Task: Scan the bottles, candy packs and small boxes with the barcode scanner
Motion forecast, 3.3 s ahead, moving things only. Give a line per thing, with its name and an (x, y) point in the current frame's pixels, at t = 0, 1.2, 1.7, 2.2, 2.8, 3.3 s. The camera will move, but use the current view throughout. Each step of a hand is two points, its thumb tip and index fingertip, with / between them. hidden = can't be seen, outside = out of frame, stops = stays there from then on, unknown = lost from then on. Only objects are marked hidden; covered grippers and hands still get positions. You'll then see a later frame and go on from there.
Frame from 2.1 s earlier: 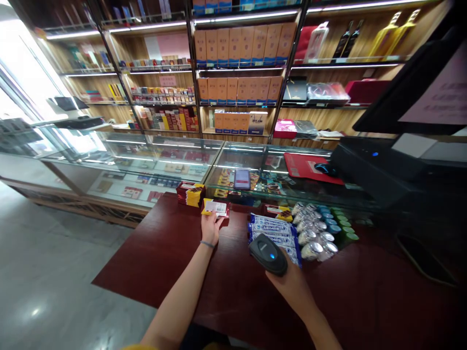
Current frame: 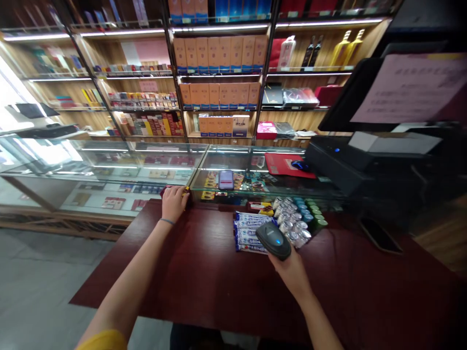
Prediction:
dark gray barcode scanner: (274, 240) (306, 254) (271, 245) (257, 249) (260, 244) (259, 242)
blue and white candy pack: (253, 216) (251, 211) (223, 219) (228, 219) (196, 212) (175, 215)
left hand: (188, 194)/(187, 188) (246, 217)/(250, 213) (224, 218)/(223, 213) (222, 222)/(227, 219) (189, 216)/(193, 213) (170, 217)/(175, 215)
right hand: (269, 250)/(272, 238) (302, 265)/(306, 252) (270, 257)/(276, 240) (257, 261)/(257, 247) (258, 256)/(262, 246) (256, 251)/(261, 243)

